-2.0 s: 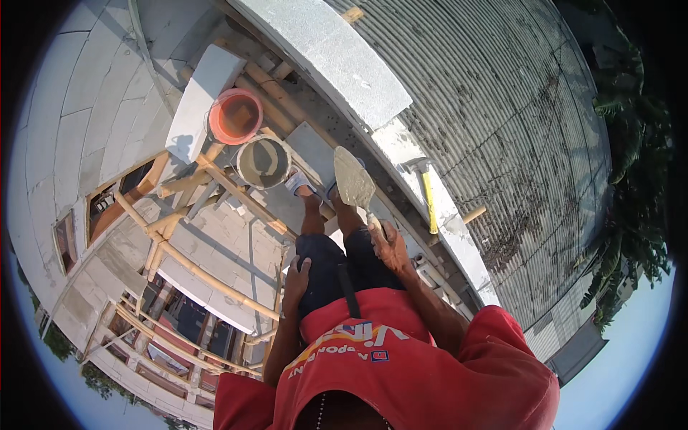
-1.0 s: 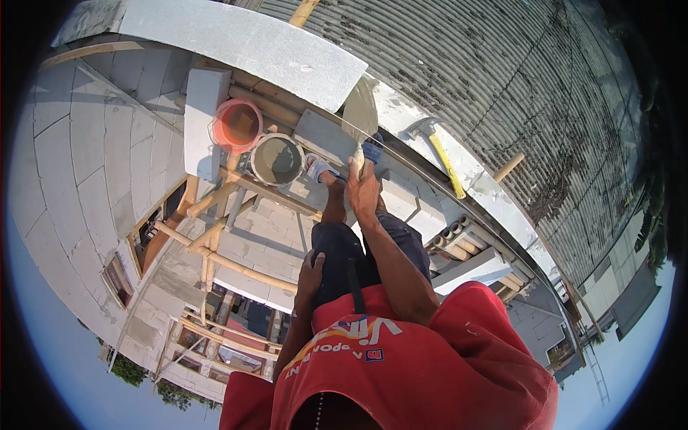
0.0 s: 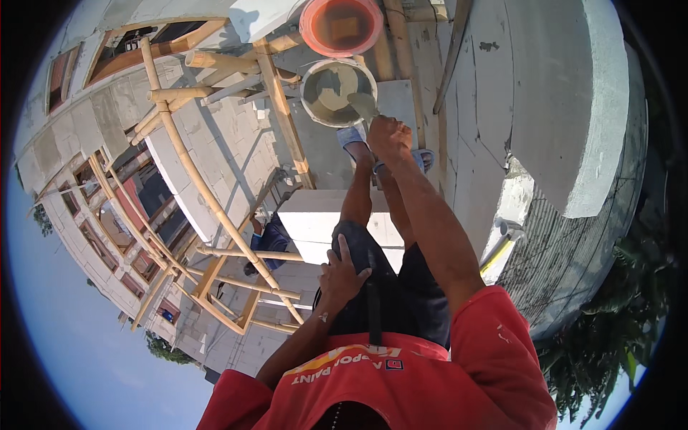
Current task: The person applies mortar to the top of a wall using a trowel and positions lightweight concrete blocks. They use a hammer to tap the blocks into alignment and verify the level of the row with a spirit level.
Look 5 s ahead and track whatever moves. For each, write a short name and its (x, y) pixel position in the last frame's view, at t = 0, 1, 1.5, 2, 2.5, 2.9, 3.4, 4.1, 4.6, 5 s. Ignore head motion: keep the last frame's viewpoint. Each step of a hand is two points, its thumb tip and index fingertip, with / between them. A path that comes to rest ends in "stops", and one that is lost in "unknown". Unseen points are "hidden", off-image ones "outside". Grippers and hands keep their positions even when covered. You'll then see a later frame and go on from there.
steel trowel with wooden handle: (367, 110) (338, 110) (344, 117) (341, 173) hidden hidden hidden hidden hidden hidden
left hand: (369, 272)/(338, 235) (378, 270)/(348, 240) (380, 269)/(350, 240) (377, 241)/(344, 212) (322, 254)/(308, 242) (307, 214)/(304, 208) (311, 206)/(306, 201) (332, 212)/(325, 201) (333, 214)/(326, 207) unknown
right hand: (374, 134)/(377, 134) (344, 126)/(353, 122) (359, 134)/(363, 124) (375, 224)/(372, 197) unknown

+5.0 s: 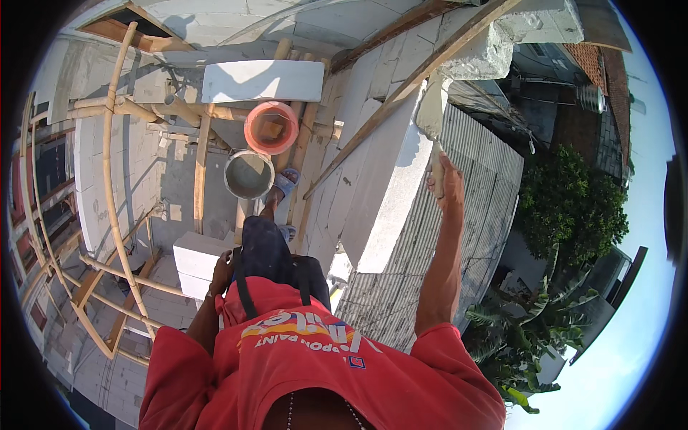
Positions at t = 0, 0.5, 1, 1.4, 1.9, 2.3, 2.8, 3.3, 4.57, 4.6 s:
steel trowel with wooden handle: (432, 127) (438, 126) (438, 120) (445, 127) (435, 115) (428, 143) (388, 274) (363, 314) (379, 235) (380, 235)
right hand: (445, 154)/(434, 158) (448, 153)/(438, 159) (450, 148)/(439, 154) (457, 152)/(444, 160) (447, 139)/(435, 145) (428, 165)/(418, 169) (369, 306)/(361, 295) (347, 337)/(338, 330) (375, 248)/(373, 242) (376, 248)/(374, 242)

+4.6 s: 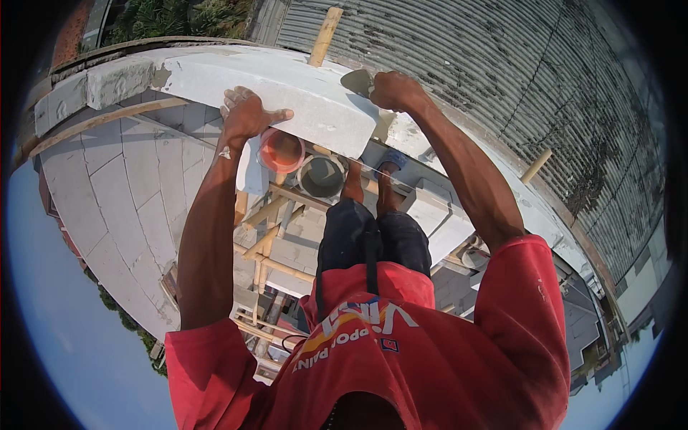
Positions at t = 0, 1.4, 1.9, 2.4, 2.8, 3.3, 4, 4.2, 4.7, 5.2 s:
steel trowel with wooden handle: (363, 84) (449, 289) (412, 264) (291, 146) (354, 152) (404, 220) (407, 229) (408, 238) (425, 262) (439, 273)
left hand: (291, 115)/(238, 92) (310, 102)/(302, 53) (335, 115)/(325, 81) (338, 116)/(324, 85) (334, 114)/(320, 78) (336, 116)/(325, 84) (337, 112)/(331, 71) (335, 108)/(321, 71) (340, 112)/(333, 72) (333, 100)/(329, 67)
right hand: (379, 95)/(380, 91) (427, 322)/(425, 298) (407, 299)/(397, 286) (340, 137)/(333, 139) (360, 162)/(353, 163) (393, 235)/(385, 231) (392, 251)/(386, 242) (395, 258)/(389, 252) (412, 268)/(404, 265) (425, 274)/(413, 271)

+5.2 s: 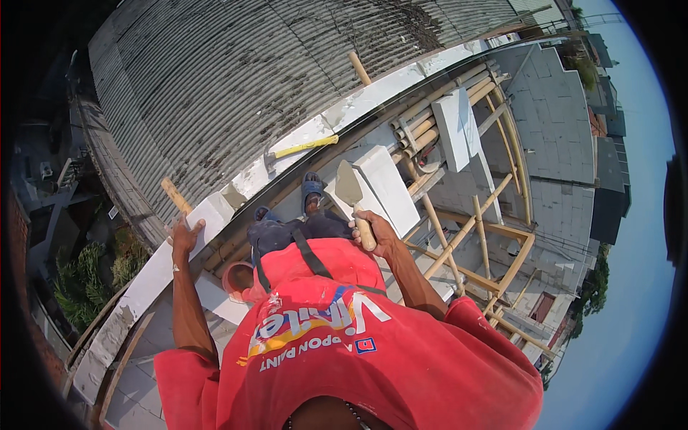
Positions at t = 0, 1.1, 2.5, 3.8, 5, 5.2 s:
steel trowel with wooden handle: (354, 199) (381, 167) (291, 219) (278, 254) stops
yellow-handled claw hammer: (300, 148) (300, 148) (300, 148) (299, 144) (331, 163) (349, 149)
left hand: (202, 222)/(182, 212) (205, 225)/(168, 241) (307, 245)/(318, 253) (276, 259)/(278, 258) (187, 230)/(192, 258) (184, 226)/(190, 254)
right hand: (359, 212)/(353, 223) (401, 174)/(398, 179) (317, 206)/(320, 205) (324, 161)/(323, 146) (344, 167)/(347, 158) (367, 159)/(369, 149)

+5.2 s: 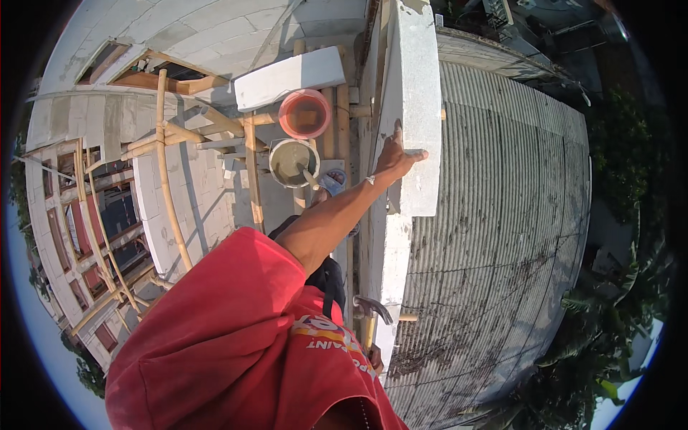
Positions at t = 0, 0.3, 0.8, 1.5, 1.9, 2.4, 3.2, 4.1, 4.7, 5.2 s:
yellow-handled claw hammer: (371, 329) (462, 230) (449, 127) (440, 111) (444, 118) (466, 202) (423, 300) (302, 329) (283, 327) (254, 281)
left hand: (425, 155)/(392, 123) (428, 159)/(396, 125) (430, 164)/(400, 128) (428, 159)/(398, 125) (429, 160)/(398, 125) (426, 157)/(396, 121) (421, 151)/(382, 120) (341, 170)/(332, 171) (326, 245)/(335, 225) (328, 205)/(344, 199)
right hand: (361, 348)/(365, 349) (446, 265)/(458, 256) (446, 157)/(453, 157) (438, 140)/(445, 142) (443, 151)/(450, 153) (443, 224)/(445, 231) (399, 310)/(396, 319) (285, 323)/(276, 325) (273, 307)/(262, 304) (247, 254)/(239, 247)

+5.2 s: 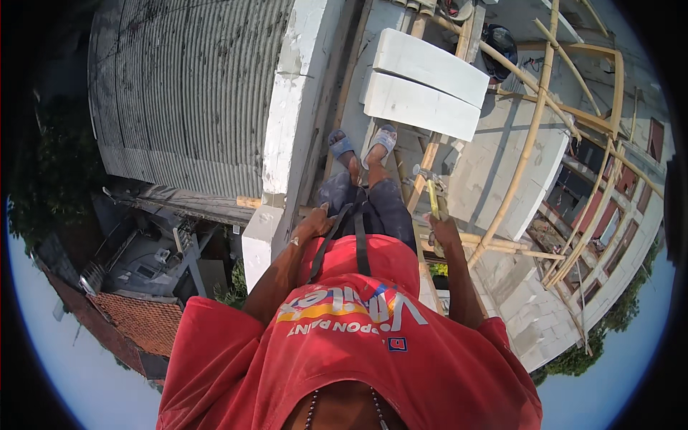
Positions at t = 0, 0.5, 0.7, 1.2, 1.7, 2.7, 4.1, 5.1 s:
steel trowel with wooden handle: (360, 192) (360, 192) (360, 192) (360, 192) (360, 192) (360, 192) (415, 93) (428, 93)
yellow-handled claw hammer: (433, 199) (440, 200) (446, 180) (436, 93) stops
grey mortar bucket: (373, 206) (373, 206) (373, 206) (373, 206) (373, 206) (369, 203) (425, 62) (434, 68)
left hand: (336, 216)/(324, 203) (331, 203)/(315, 187) (335, 193)/(317, 174) (349, 194)/(338, 151) (336, 197)/(330, 155) (334, 193)/(330, 148) (348, 193)/(334, 157) (346, 161)/(332, 142)
right hand: (426, 216)/(429, 224) (424, 211)/(420, 214) (424, 185)/(421, 191) (415, 90)/(410, 99) (390, 168)/(389, 173) (366, 219)/(360, 221) (416, 68)/(421, 82) (425, 136)/(435, 130)

